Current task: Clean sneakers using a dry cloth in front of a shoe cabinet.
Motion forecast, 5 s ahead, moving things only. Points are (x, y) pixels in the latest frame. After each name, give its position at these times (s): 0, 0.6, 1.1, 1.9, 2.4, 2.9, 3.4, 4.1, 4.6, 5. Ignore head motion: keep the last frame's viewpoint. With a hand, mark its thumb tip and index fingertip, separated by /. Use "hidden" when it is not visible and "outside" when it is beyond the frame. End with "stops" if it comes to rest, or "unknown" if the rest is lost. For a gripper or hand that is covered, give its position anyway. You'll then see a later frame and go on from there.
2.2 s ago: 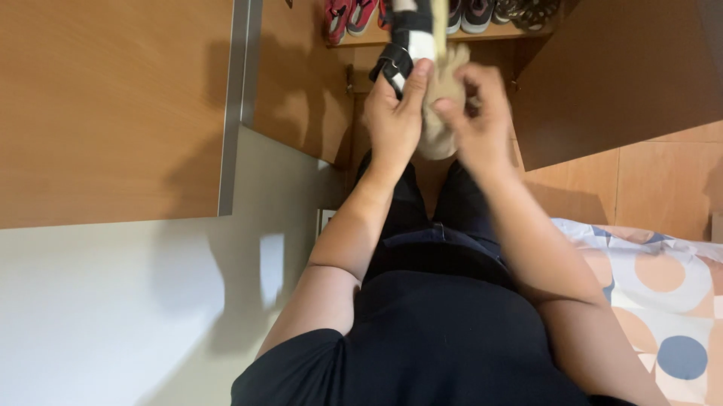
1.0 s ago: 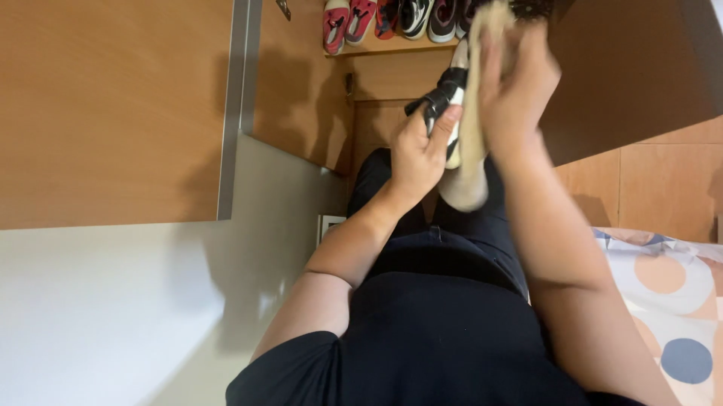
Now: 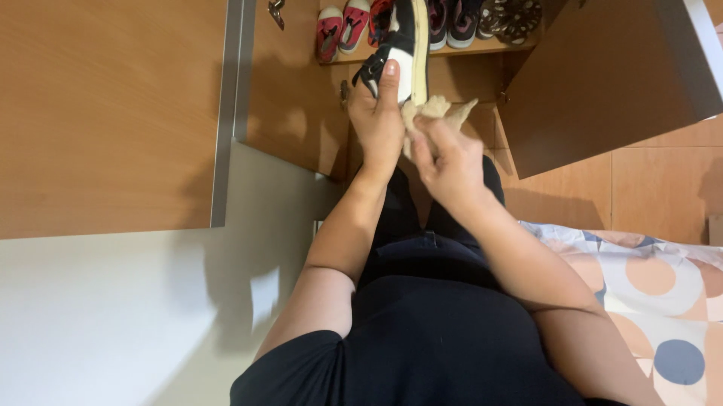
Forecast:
small black-and-white strap sneaker: (402, 51) (422, 83) (381, 53) (410, 61) (382, 65) (387, 56) (395, 74) (424, 84) (413, 73) (425, 81)
beige cloth: (435, 116) (451, 113) (423, 139) (429, 133) (430, 91) (412, 115) (417, 135) (456, 69) (456, 70) (498, 36)
left hand: (390, 65)/(397, 64) (433, 93)/(433, 84) (367, 56)/(377, 51) (402, 79)/(407, 77) (369, 66)/(377, 71) (379, 64)/(390, 68) (373, 73)/(381, 72) (414, 97)/(430, 87) (404, 103)/(429, 97) (413, 93)/(425, 89)
right hand: (417, 131)/(419, 118) (461, 4)/(465, 15) (422, 153)/(428, 151) (429, 113)/(439, 110) (423, 110)/(431, 84) (431, 111)/(419, 82) (438, 128)/(428, 114) (454, 86)/(453, 68) (403, 145)/(410, 125) (521, 8)/(499, 14)

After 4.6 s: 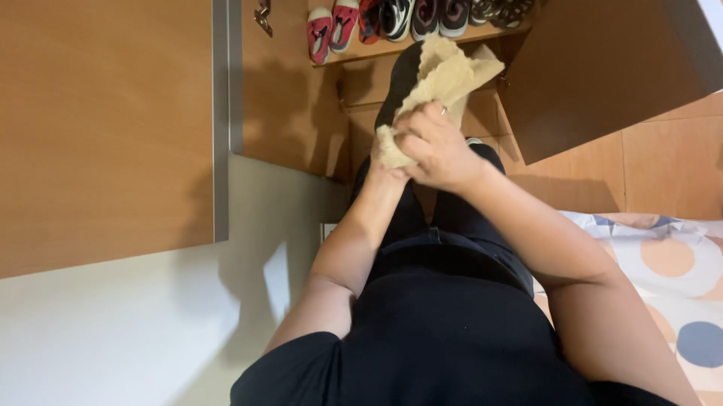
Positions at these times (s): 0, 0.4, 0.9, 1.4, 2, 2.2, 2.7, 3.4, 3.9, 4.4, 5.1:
small black-and-white strap sneaker: (402, 86) (414, 94) (448, 123) (438, 122) (432, 123) (419, 119) (416, 113) (430, 122) (369, 73) (372, 33) (364, 33)
beige cloth: (443, 85) (483, 46) (484, 75) (490, 66) (466, 121) (451, 89) (479, 85) (469, 135) (460, 102) (443, 106) (440, 100)
left hand: (395, 116)/(420, 108) (403, 106)/(415, 102) (429, 125)/(444, 122) (429, 133)/(420, 117) (440, 144)/(436, 138) (432, 134)/(426, 127) (421, 142)/(427, 132) (424, 146)/(431, 134) (374, 97)/(366, 86) (386, 77)/(379, 54) (404, 42)/(402, 46)
right hand: (396, 161)/(401, 142) (505, 18)/(484, 23) (501, 50)/(485, 52) (507, 40)/(518, 14) (463, 61)/(481, 63) (442, 84)/(462, 76) (519, 47)/(509, 34) (445, 80)/(447, 77) (476, 69)/(473, 70) (449, 96)/(448, 95) (442, 118)/(440, 102)

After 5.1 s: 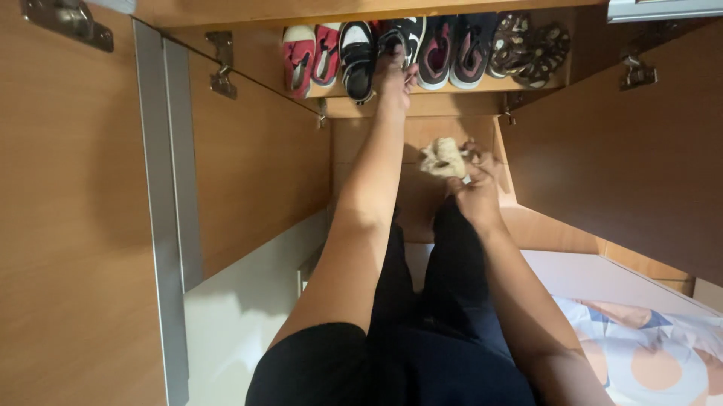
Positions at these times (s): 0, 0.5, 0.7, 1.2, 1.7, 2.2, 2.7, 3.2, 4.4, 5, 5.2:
black-and-white sneaker with swoosh: (401, 39) (455, 73) (478, 138) (488, 230) (447, 235) (446, 244) (431, 259) (435, 229) (449, 293) (433, 288) (437, 273)
beige cloth: (445, 159) (510, 128) (566, 139) (597, 213) (577, 281) (503, 264) (513, 299) (476, 278) (447, 341) (492, 315) (451, 309)
left hand: (402, 49)/(399, 52) (419, 108)/(420, 107) (452, 174)/(447, 168) (478, 265)/(471, 200) (371, 255)/(456, 187) (348, 261)/(450, 203) (324, 282)/(428, 206) (383, 280)/(437, 190) (408, 348)/(446, 223) (325, 317)/(421, 217) (349, 316)/(417, 198)
right hand: (445, 180)/(444, 164) (501, 147)/(498, 129) (555, 139)/(527, 107) (586, 214)/(548, 170) (438, 296)/(457, 270) (433, 296)/(436, 278) (440, 310)/(445, 285) (472, 252)/(511, 229) (430, 297)/(448, 310) (412, 315)/(412, 292) (422, 301)/(414, 290)

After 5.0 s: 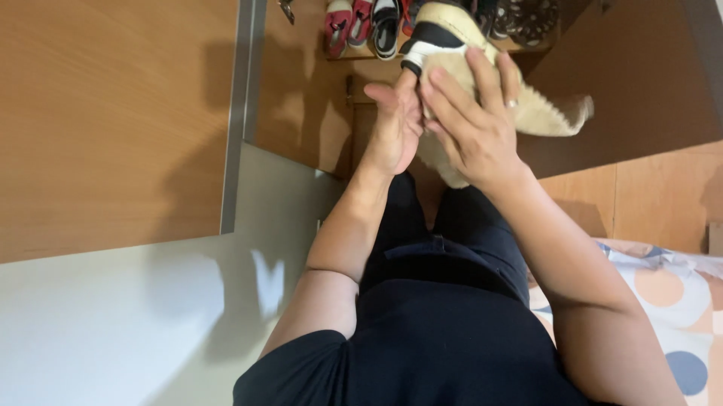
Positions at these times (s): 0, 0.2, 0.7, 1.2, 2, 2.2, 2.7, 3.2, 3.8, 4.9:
black-and-white sneaker with swoosh: (444, 39) (447, 40) (445, 52) (446, 40) (428, 46) (430, 55) (433, 49) (431, 46) (432, 64) (440, 102)
beige cloth: (486, 96) (457, 101) (457, 128) (528, 73) (490, 59) (475, 37) (500, 32) (491, 40) (477, 119) (450, 64)
left hand: (368, 91)/(435, 57) (385, 89)/(432, 53) (372, 81)/(420, 44) (411, 98)/(453, 64) (393, 105)/(441, 58) (402, 113)/(452, 74) (389, 110)/(445, 81) (341, 95)/(422, 41) (449, 107)/(442, 83) (436, 94)/(454, 88)
right hand: (428, 118)/(429, 79) (435, 109)/(431, 72) (484, 103)/(476, 84) (428, 92)/(431, 71) (436, 96)/(436, 71) (454, 85)/(466, 46) (436, 98)/(485, 31) (448, 105)/(475, 45) (478, 89)/(495, 52) (455, 61)/(461, 23)

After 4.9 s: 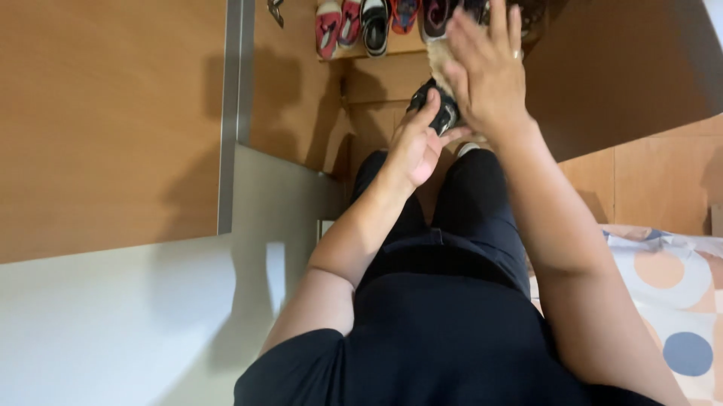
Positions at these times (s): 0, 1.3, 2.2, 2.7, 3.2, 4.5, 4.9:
black-and-white sneaker with swoosh: (435, 104) (440, 94) (432, 90) (443, 94) (443, 76) (429, 58) (416, 65)
beige cloth: (443, 65) (469, 120) (450, 121) (471, 94) (464, 115) (449, 124) (484, 101)
left hand: (431, 96)/(448, 89) (438, 106)/(444, 92) (412, 101)/(429, 93) (424, 102)/(434, 98) (412, 88)/(437, 83) (436, 93)/(432, 86) (412, 88)/(414, 72)
right hand: (448, 62)/(452, 26) outside/(475, 8) (466, 85)/(473, 89) (493, 29)/(501, 40) (478, 97)/(484, 101) (465, 99)/(462, 83) (505, 79)/(517, 66)

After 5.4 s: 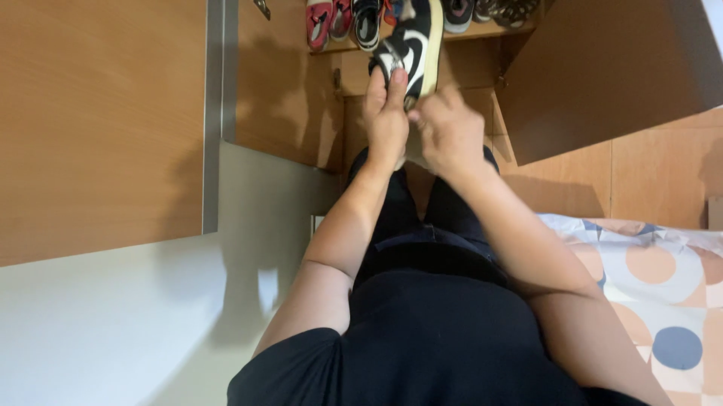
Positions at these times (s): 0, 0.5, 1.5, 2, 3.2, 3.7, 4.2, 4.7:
black-and-white sneaker with swoosh: (412, 51) (437, 72) (397, 40) (399, 43) (402, 46) (411, 64) (409, 61) (431, 72)
beige cloth: (417, 141) (467, 26) (420, 140) (433, 85) (438, 96) (444, 117) (436, 109) (479, 111)
left hand: (398, 70)/(405, 59) (423, 93)/(430, 77) (381, 45)/(395, 53) (406, 60)/(415, 57) (414, 63)/(419, 59) (417, 70)/(421, 67) (420, 61)/(421, 54) (436, 93)/(422, 114)
right hand: (419, 106)/(421, 105) outside (416, 131)/(421, 117) (423, 47)/(444, 32) (453, 24)/(460, 11) (429, 11)/(439, 5) (449, 35)/(461, 40) outside

